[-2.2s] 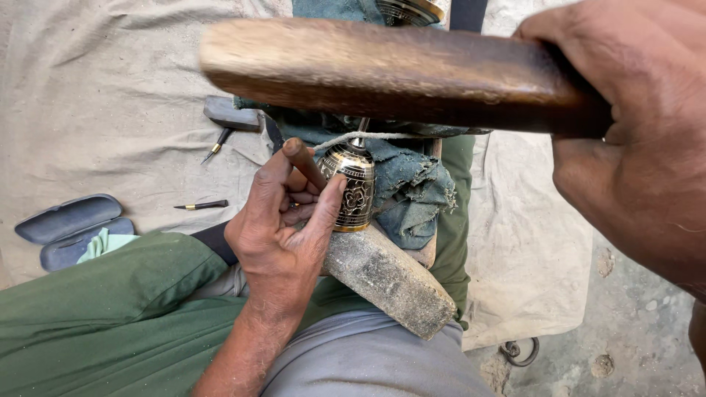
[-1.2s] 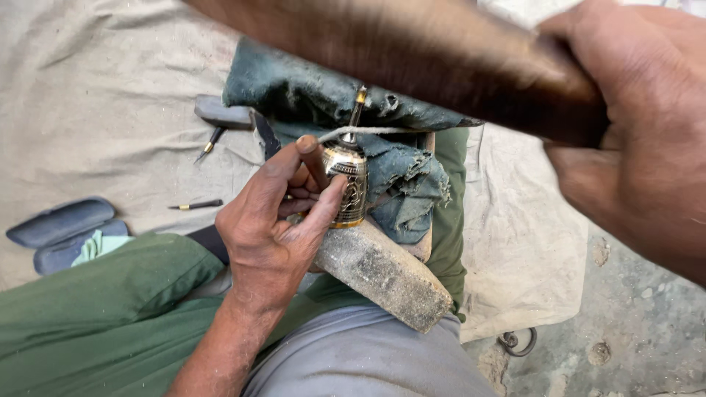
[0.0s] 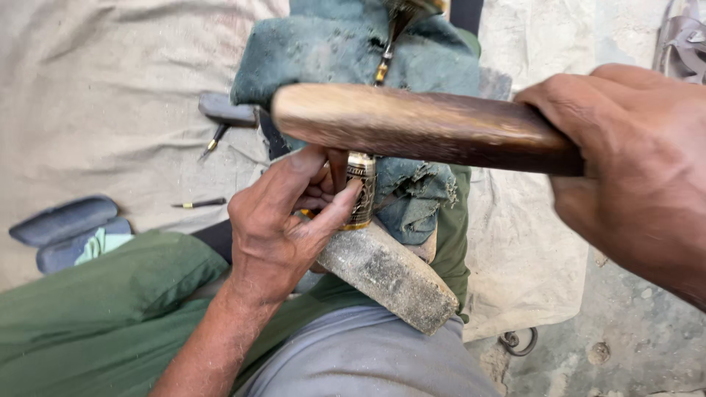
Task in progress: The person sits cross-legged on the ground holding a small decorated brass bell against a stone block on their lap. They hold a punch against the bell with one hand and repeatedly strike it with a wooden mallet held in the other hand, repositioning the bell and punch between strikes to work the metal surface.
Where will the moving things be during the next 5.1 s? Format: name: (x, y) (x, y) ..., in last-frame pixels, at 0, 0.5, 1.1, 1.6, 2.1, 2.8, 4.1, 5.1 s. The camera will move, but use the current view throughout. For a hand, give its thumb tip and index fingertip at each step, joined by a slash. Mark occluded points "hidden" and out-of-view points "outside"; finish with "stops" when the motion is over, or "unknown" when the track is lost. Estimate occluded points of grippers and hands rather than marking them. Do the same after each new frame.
wooden mallet stick: (436, 128) (426, 101) (636, 58) (369, 26) (428, 40) (558, 62) (570, 145) (632, 191)
wooden-handled engraving punch: (338, 169) (340, 161) (309, 155) (309, 154) (300, 157) (354, 164) (382, 167) (394, 168)
left hand: (354, 188)/(333, 154) (352, 189)/(336, 137) (335, 178)/(304, 129) (333, 176)/(303, 136) (333, 177)/(297, 127) (359, 200)/(347, 152) (375, 205)/(399, 143) (388, 204)/(421, 140)
right hand: (550, 149)/(538, 104) (538, 150)/(531, 100) (537, 118)/(540, 88) (490, 65)/(460, 12) (546, 95)/(550, 67) (525, 140)/(528, 98) (489, 248)/(509, 205) (512, 239)/(529, 225)

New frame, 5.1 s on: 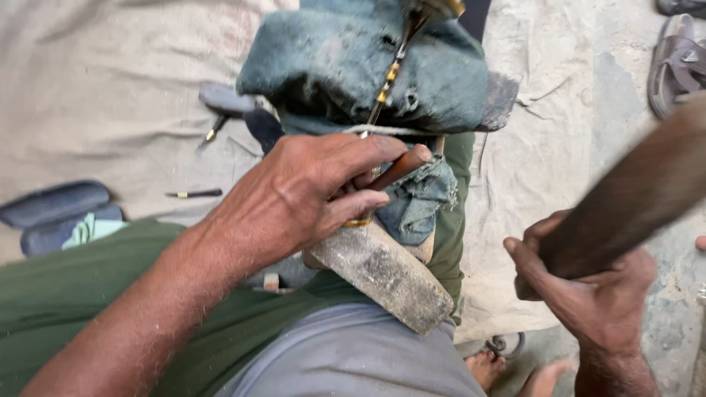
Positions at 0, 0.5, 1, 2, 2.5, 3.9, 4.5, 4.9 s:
wooden mallet stick: (623, 204) (629, 171) (625, 169) (620, 177) (638, 174) (579, 203) (536, 173) (565, 159)
wooden-handled engraving punch: (397, 171) (404, 185) (402, 181) (391, 185) (387, 186) (375, 165) (453, 182) (452, 193)
left hand: (389, 205)/(425, 144) (383, 214)/(416, 165) (384, 210)/(425, 166) (374, 215)/(417, 169) (364, 214)/(393, 166) (381, 200)/(386, 138) (444, 208)/(469, 159) (439, 212)/(463, 175)
right hand: (506, 245)/(523, 232) (521, 246)/(538, 228) (524, 239)/(543, 219) (576, 198)/(565, 217) (521, 242)/(547, 220) (435, 217)/(451, 197) (575, 211)/(590, 187) (571, 209)/(583, 183)

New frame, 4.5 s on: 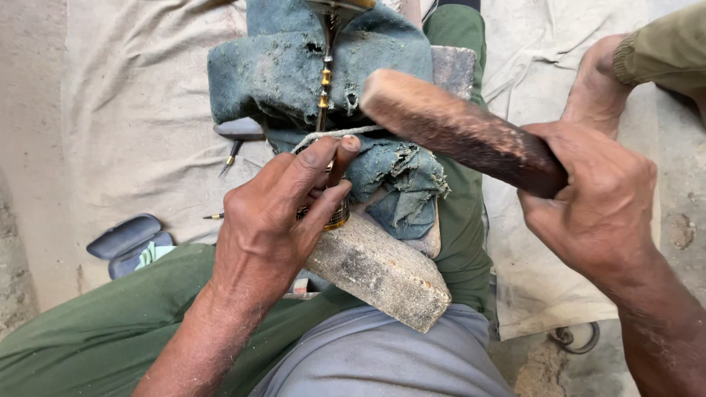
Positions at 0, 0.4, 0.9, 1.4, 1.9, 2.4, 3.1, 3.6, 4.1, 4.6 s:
wooden mallet stick: (469, 135) (488, 112) (441, 150) (606, 85) (435, 152) (626, 100) (438, 142) (457, 143) (546, 114) (526, 147)
wooden-handled engraving punch: (341, 163) (347, 174) (340, 174) (335, 169) (329, 177) (328, 173) (326, 177) (325, 183) (333, 187) (348, 176)
left hand: (345, 191)/(343, 135) (344, 196)/(345, 153) (343, 194)/(335, 142) (337, 193)/(337, 147) (333, 194)/(323, 134) (334, 197)/(331, 150) (328, 199)/(316, 154) (328, 199)/(324, 161) (335, 206)/(333, 169) (344, 206)/(349, 158)
right hand: (527, 171)/(529, 139) (510, 170)/(512, 137) (515, 175)/(502, 145) (511, 160)/(534, 123) (519, 170)/(507, 145) (529, 164)/(552, 123) (516, 167)/(511, 142) (516, 190)/(515, 148) (513, 189)/(528, 163) (499, 194)/(499, 169)

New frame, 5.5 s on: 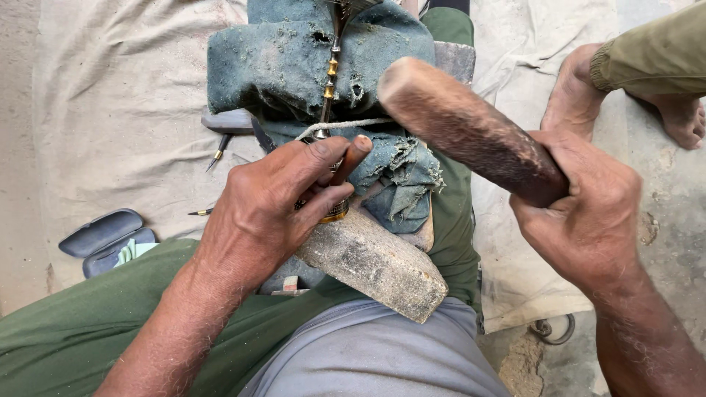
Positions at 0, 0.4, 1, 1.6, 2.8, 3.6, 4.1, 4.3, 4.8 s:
wooden mallet stick: (474, 132) (452, 157) (483, 133) (453, 152) (559, 110) (504, 157) (453, 177) (465, 196) (406, 171)
wooden-handled engraving punch: (349, 162) (350, 167) (352, 166) (349, 164) (338, 167) (341, 177) (295, 193) (146, 164) (235, 147)
left hand: (348, 196)/(350, 145) (348, 197)/(352, 144) (341, 191)/(360, 148) (337, 191)/(349, 148) (332, 187)/(339, 153) (337, 197)/(338, 167) (302, 223)/(307, 172) (180, 199)/(134, 136) (236, 161)/(247, 170)
right hand: (516, 178)/(520, 145) (508, 179)/(502, 158) (494, 188)/(503, 153) (496, 184)/(490, 155) (472, 182)/(483, 161) (487, 197)/(491, 178) (451, 234)/(453, 213) (432, 231)/(441, 202) (388, 164)/(391, 131)

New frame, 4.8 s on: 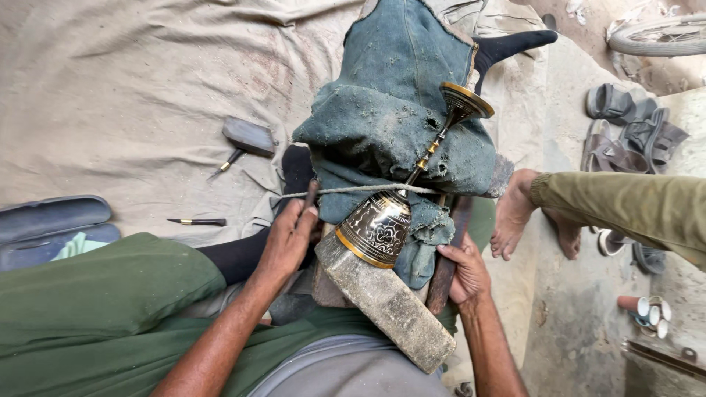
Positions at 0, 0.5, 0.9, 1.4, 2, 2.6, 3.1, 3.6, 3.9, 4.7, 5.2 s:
wooden mallet stick: (449, 254) (450, 263) (451, 262) (453, 261) (460, 275) (597, 290) (569, 289) (512, 279) (516, 269) (526, 259) (526, 256)
wooden-handled engraving punch: (311, 196) (289, 205) (353, 206) (375, 206) (367, 211) (479, 220) (496, 236) (488, 232) (488, 228) (484, 222) (481, 220)
engraved brass bell-shaped goblet: (383, 217) (383, 217) (383, 217) (387, 224) (405, 263) stops
left hand: (311, 209)/(313, 218) (304, 220)/(302, 207) (371, 233)/(370, 208) (417, 254)/(394, 192) (357, 225)/(374, 200) (472, 248)/(495, 213) (473, 258)/(511, 231) (465, 251)/(485, 225) (465, 249)/(484, 223) (470, 239)/(480, 215) (458, 239)/(474, 211)
right hand: (439, 245)/(439, 218) (441, 250)/(437, 221) (443, 254)/(439, 225) (444, 250)/(439, 221) (447, 268)/(443, 253) (534, 327)/(550, 285) (513, 320)/(527, 295) (504, 319)/(521, 308) (502, 316)/(521, 297) (521, 301)/(533, 284) (519, 295)/(529, 290)

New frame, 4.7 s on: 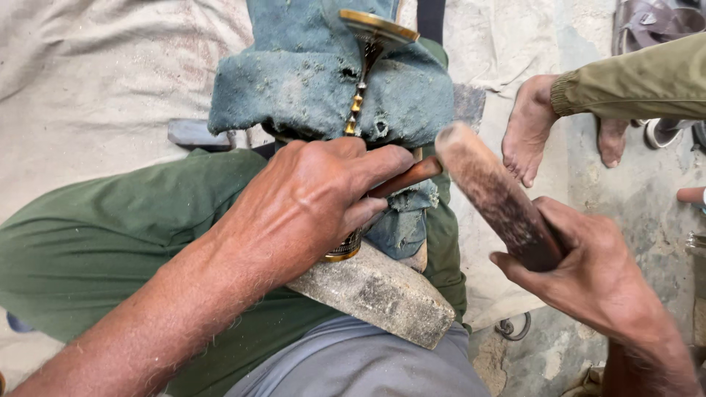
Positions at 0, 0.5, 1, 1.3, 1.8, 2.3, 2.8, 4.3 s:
wooden mallet stick: (503, 198) (502, 194) (499, 194) (522, 185) (568, 193) (577, 222) (623, 232) (558, 161)
wooden-handled engraving punch: (406, 178) (398, 178) (387, 178) (383, 177) (381, 179) (398, 197) (335, 188) (377, 210)
left hand: (393, 205)/(397, 171) (377, 209)/(384, 169) (368, 208)/(395, 160) (364, 213)/(394, 161) (367, 223)/(388, 167) (375, 227)/(419, 183) (352, 216)/(332, 174) (378, 242)/(383, 196)
right hand: (502, 252)/(517, 227) (498, 246)/(513, 235) (500, 248)/(513, 224) (502, 253)/(524, 233) (497, 250)/(515, 227) (475, 265)/(491, 256) (543, 258)/(571, 191) (554, 222)/(564, 190)

